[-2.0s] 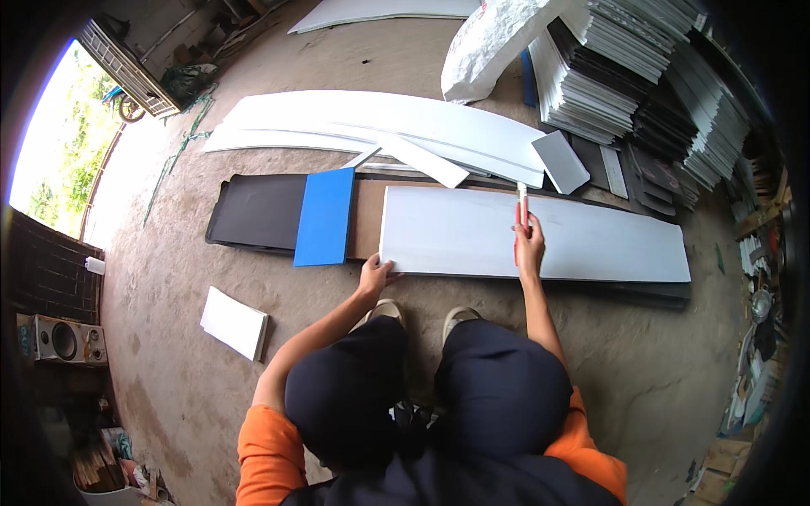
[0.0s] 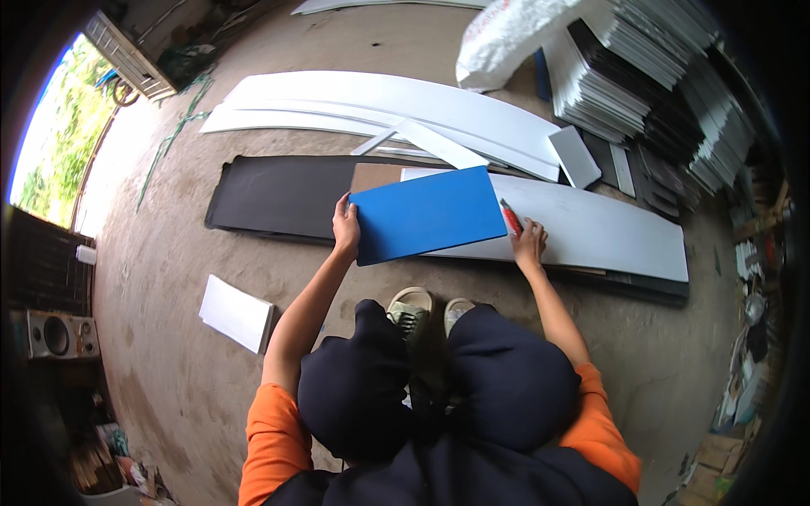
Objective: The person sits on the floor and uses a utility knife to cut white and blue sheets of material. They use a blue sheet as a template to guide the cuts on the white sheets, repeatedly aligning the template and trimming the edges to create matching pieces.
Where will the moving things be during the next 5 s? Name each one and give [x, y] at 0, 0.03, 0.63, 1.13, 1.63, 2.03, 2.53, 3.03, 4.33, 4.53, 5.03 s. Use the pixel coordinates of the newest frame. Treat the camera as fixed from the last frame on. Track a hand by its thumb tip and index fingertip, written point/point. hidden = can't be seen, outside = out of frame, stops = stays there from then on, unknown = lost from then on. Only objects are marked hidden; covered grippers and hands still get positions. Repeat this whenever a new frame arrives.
blue template sheet: [428, 214] [433, 215] [466, 238] [463, 233] stops
red utility knife: [514, 221] [514, 223] [541, 216] stops
left hand: [351, 201]/[346, 190] [358, 203]/[352, 192] [404, 221]/[396, 206] [402, 234]/[404, 218] [404, 233]/[404, 215] [402, 236]/[403, 214] [420, 269]/[408, 213] [416, 266]/[406, 214] [505, 269]/[499, 220] [511, 269]/[506, 222] [474, 246]/[467, 214]

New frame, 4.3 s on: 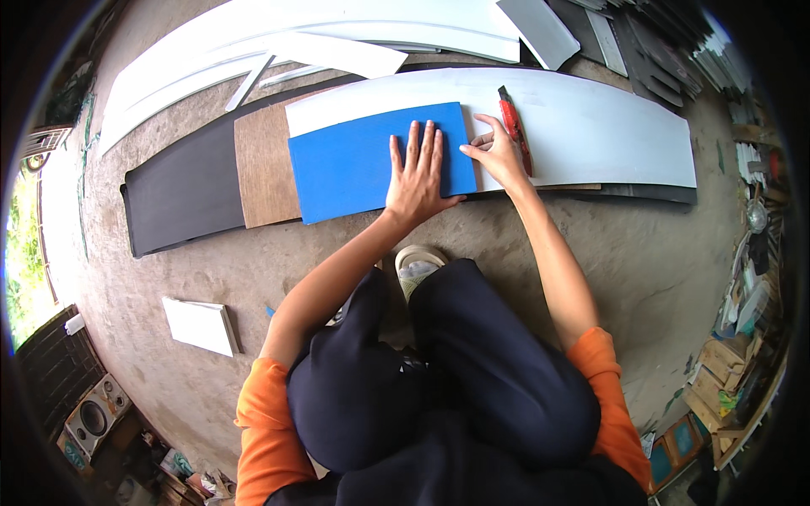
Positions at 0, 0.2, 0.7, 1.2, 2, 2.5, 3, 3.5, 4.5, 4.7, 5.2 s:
long white foam sheet: [496, 129] [496, 129] [496, 129] [496, 129] [498, 115] [465, 123] [477, 126] stops
blue template sheet: [380, 161] [382, 161] [385, 160] [380, 157] [383, 154] [345, 166] stops
red utility knife: [513, 125] [513, 125] [513, 125] [513, 125] [513, 125] [513, 125] [513, 125] [471, 112] [417, 92] [418, 98] [423, 125]
left hand: [460, 198]/[438, 134] [468, 197]/[448, 134] [409, 179]/[387, 138] [352, 185]/[300, 165] [330, 159]/[308, 155] [292, 176]/[266, 161] [397, 202]/[400, 147] [408, 146]/[401, 124] [409, 147]/[409, 111] stops
right hand: [462, 150]/[477, 118] [462, 154]/[477, 118] [467, 153]/[486, 118] [481, 155]/[492, 131] [485, 154]/[492, 131] [430, 156]/[442, 134] [439, 147]/[452, 131] [458, 134]/[475, 116] [415, 111]/[432, 99] [417, 120]/[432, 109] [431, 150]/[441, 136]

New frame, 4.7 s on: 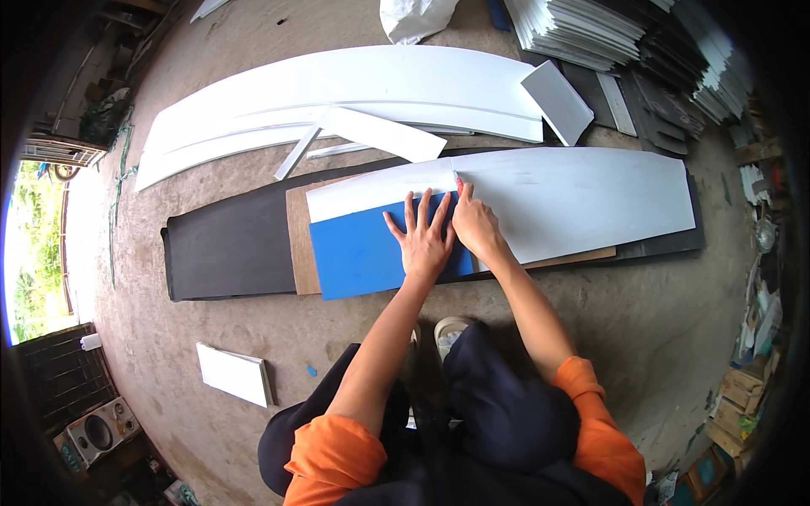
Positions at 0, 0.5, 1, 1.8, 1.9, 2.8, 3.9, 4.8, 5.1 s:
red utility knife: [462, 190] [466, 215] [476, 260] [501, 256] [494, 219] [461, 179] [458, 179] [483, 262] [480, 252]
right hand: [457, 204]/[469, 194] [469, 232]/[477, 218] [478, 269]/[488, 251] [490, 264]/[497, 253] [483, 232]/[491, 220] [461, 196]/[473, 175] [457, 195]/[468, 183] [469, 248]/[480, 239] [473, 242]/[480, 240]

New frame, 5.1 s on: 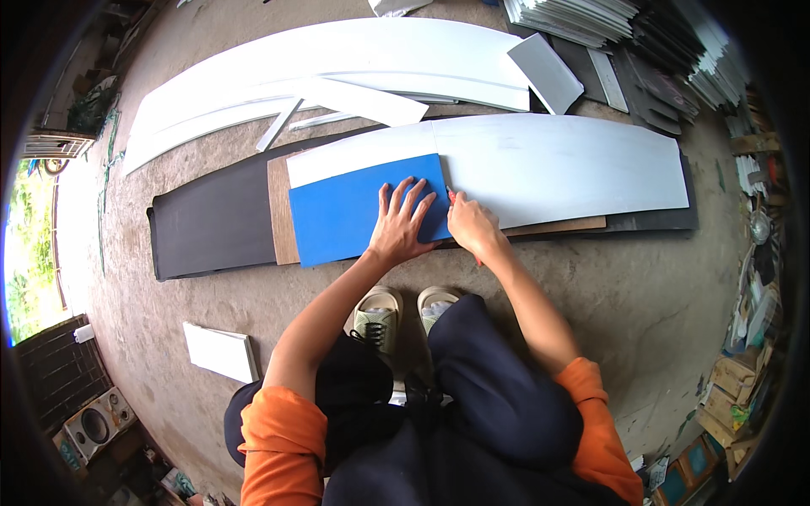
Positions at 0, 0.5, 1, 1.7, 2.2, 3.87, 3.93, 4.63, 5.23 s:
red utility knife: [458, 213] [461, 225] [464, 244] [446, 131] [440, 131] [464, 228] [467, 232] [465, 245] [461, 196]
left hand: [434, 243]/[433, 193] [437, 234]/[433, 185] [441, 231]/[433, 182] [439, 225]/[428, 183] [438, 223]/[427, 182] [441, 224]/[430, 183] [441, 223]/[430, 182] [438, 220]/[428, 181] [341, 215]/[304, 192]
right hand: [454, 208]/[462, 207] [460, 229]/[467, 223] [462, 251]/[469, 248] [443, 137]/[454, 137] [441, 139]/[449, 135] [460, 218]/[467, 215] [460, 221]/[469, 220] [463, 254]/[474, 249] [448, 197]/[465, 186]

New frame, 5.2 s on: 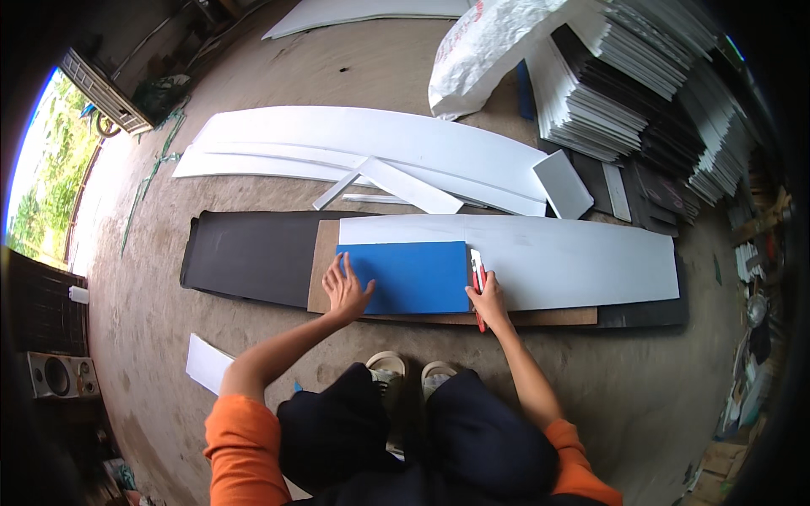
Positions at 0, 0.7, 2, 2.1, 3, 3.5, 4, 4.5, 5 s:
long white foam sheet: [509, 262] [509, 262] [509, 262] [509, 262] [509, 273] [538, 231] [522, 258] [518, 257] [512, 255]
blue template sheet: [404, 277] [294, 267] [305, 289] stops
red utility knife: [478, 288] [401, 245] [475, 275] [478, 277] [532, 281] [574, 254] [516, 273] [505, 287] [493, 286]
left hand: [375, 284]/[348, 256] [284, 313]/[271, 312] [464, 259]/[465, 258] [468, 257]/[467, 259] [458, 246]/[453, 223] [486, 200]/[477, 172] [484, 248]/[482, 228] [473, 241]/[487, 231] [478, 245]/[477, 224]
right hand: [467, 288]/[483, 280] [400, 236]/[403, 235] [479, 291]/[478, 288] [480, 292]/[478, 289] [527, 292]/[527, 287] [566, 285]/[570, 267] [513, 302]/[522, 294] [500, 309]/[508, 307] [488, 311]/[501, 301]

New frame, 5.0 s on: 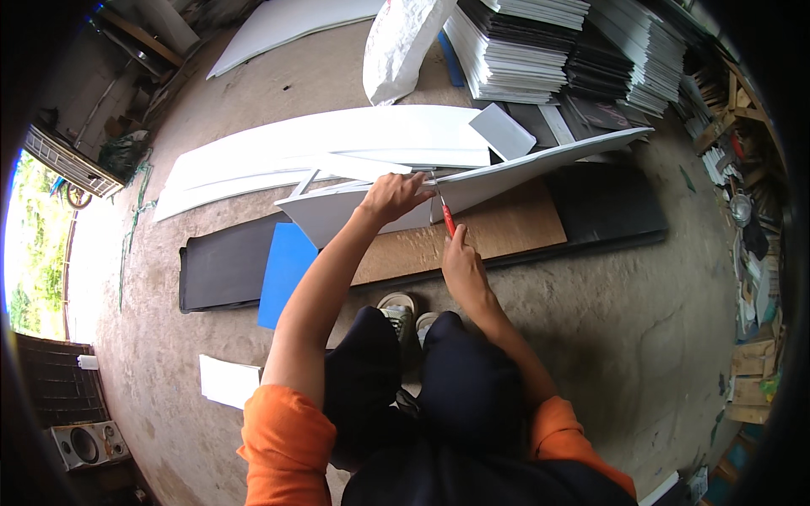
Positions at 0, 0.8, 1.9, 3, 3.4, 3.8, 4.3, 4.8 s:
long white foam sheet: [463, 196] [463, 195] [465, 191] [456, 190] [457, 188] [457, 189] [459, 183] [457, 167]
red utility knife: [449, 221] [449, 211] [446, 211] [443, 208] [441, 209] [439, 213] [435, 206] [454, 235]
left hand: [428, 191]/[422, 175] [427, 194]/[425, 176] [440, 189]/[432, 181] [437, 189]/[428, 176] [437, 190]/[427, 177] [432, 187]/[424, 177] [430, 182]/[420, 178] [420, 163]/[408, 151]
right hand: [450, 244]/[460, 234] [456, 236]/[463, 225] [456, 229]/[460, 223] [451, 227]/[455, 223] [446, 226]/[452, 222] [445, 231]/[450, 226] [438, 221]/[444, 215] [457, 246]/[465, 244]

